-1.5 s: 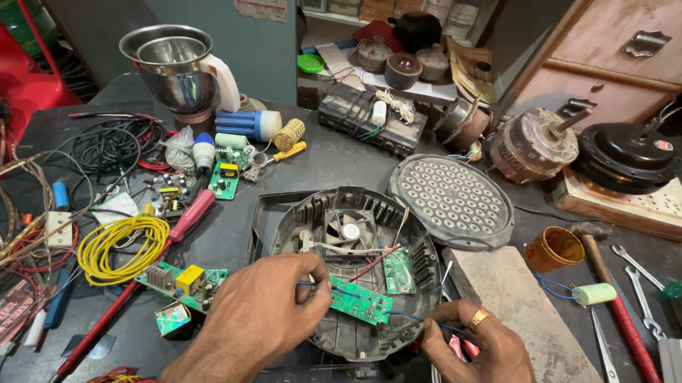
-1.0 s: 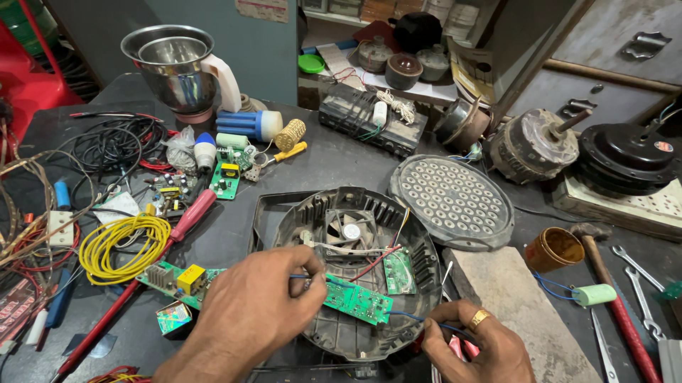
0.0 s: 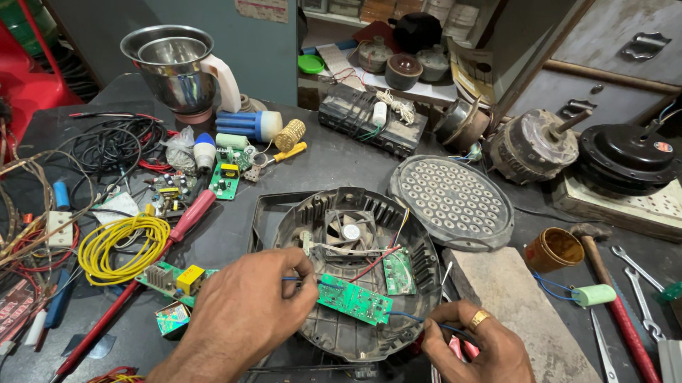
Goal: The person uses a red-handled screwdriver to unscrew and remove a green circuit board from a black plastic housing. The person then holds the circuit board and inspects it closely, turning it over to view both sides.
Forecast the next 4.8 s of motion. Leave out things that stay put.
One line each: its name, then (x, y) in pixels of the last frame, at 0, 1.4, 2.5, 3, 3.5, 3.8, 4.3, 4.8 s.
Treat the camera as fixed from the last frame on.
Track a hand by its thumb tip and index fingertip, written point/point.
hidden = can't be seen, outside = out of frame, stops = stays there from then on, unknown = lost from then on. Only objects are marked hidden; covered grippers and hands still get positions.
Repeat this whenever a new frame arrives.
left hand: (313, 289)/(306, 276) (312, 290)/(301, 275) (312, 296)/(299, 286) (314, 296)/(300, 285) (314, 295)/(304, 287) (310, 295)/(300, 287) (315, 292)/(301, 282) (308, 295)/(299, 288)

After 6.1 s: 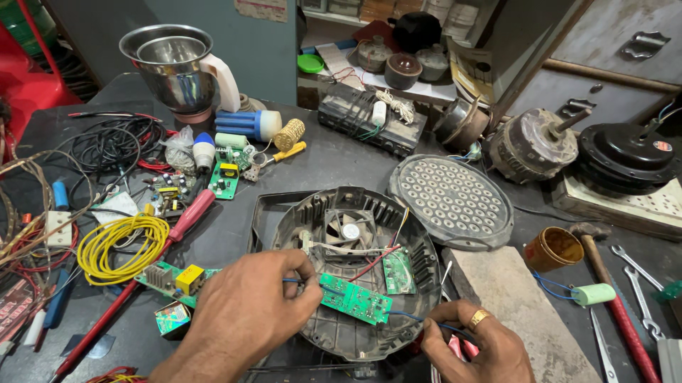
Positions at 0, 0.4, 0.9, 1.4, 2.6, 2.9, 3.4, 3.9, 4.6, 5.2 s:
left hand: (319, 289)/(307, 275) (315, 291)/(305, 283) (315, 286)/(302, 271) (309, 289)/(300, 280) (311, 281)/(296, 271) (311, 284)/(294, 276) (308, 288)/(293, 283) (309, 292)/(298, 284) (308, 297)/(297, 287) (312, 295)/(304, 285)

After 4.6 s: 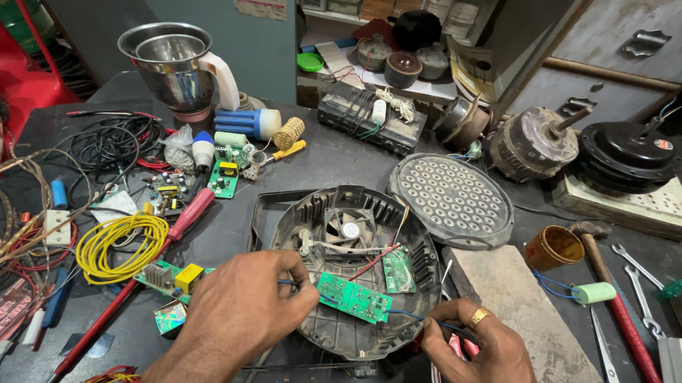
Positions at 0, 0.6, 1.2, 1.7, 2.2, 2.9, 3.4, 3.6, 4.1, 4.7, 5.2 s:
left hand: (307, 296)/(296, 286) (311, 294)/(303, 284) (312, 296)/(298, 285) (312, 295)/(299, 283) (310, 295)/(297, 283) (310, 293)/(297, 281) (311, 295)/(298, 283) (315, 293)/(302, 280) (316, 289)/(304, 277) (317, 284)/(306, 274) (312, 284)/(302, 272)

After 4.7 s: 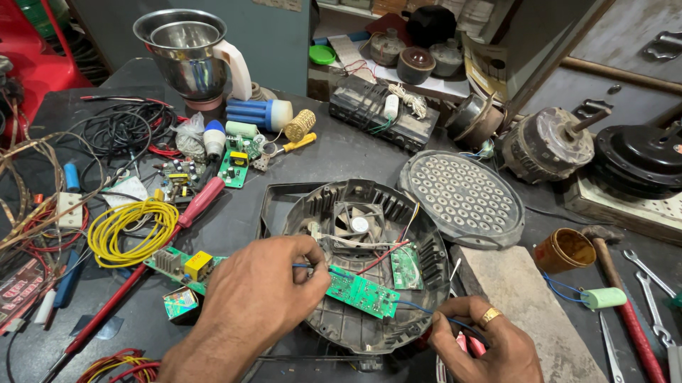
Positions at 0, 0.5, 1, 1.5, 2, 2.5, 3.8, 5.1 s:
blue test probe wire: (303, 266) (299, 264) (299, 261) (297, 260) (295, 262) (292, 264) (288, 267) (287, 269)
left hand: (328, 274)/(317, 263) (323, 273)/(313, 261) (322, 269)/(312, 258) (321, 268)/(308, 259) (320, 268)/(306, 259) (316, 272)/(303, 264) (314, 278)/(297, 272) (314, 279)/(301, 272)

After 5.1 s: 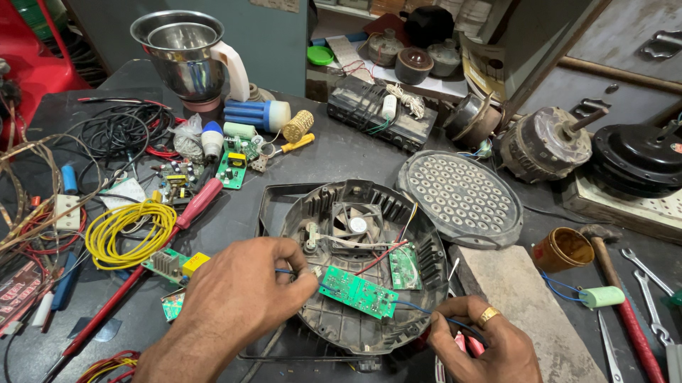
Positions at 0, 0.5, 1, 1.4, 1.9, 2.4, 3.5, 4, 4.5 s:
left hand: (311, 280)/(298, 273) (312, 282)/(298, 277) (316, 283)/(302, 278) (319, 284)/(306, 272) (319, 284)/(306, 270) (317, 286)/(306, 276) (322, 275)/(312, 263) (319, 271)/(308, 257) (303, 268)/(290, 265)

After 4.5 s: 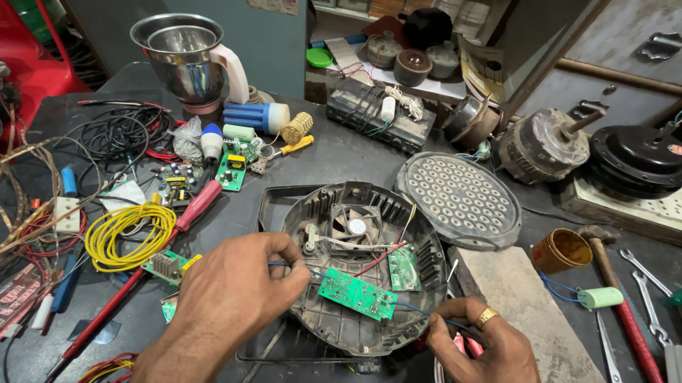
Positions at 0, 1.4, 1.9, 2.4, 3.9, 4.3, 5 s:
blue test probe wire: (279, 264) (278, 266) (276, 266) (276, 266) (292, 279) stops
left hand: (303, 270)/(290, 267) (302, 274)/(286, 270) (299, 276)/(285, 272) (300, 277)/(284, 273) (316, 287)/(303, 277) (318, 292)/(310, 282) (322, 288)/(311, 278)

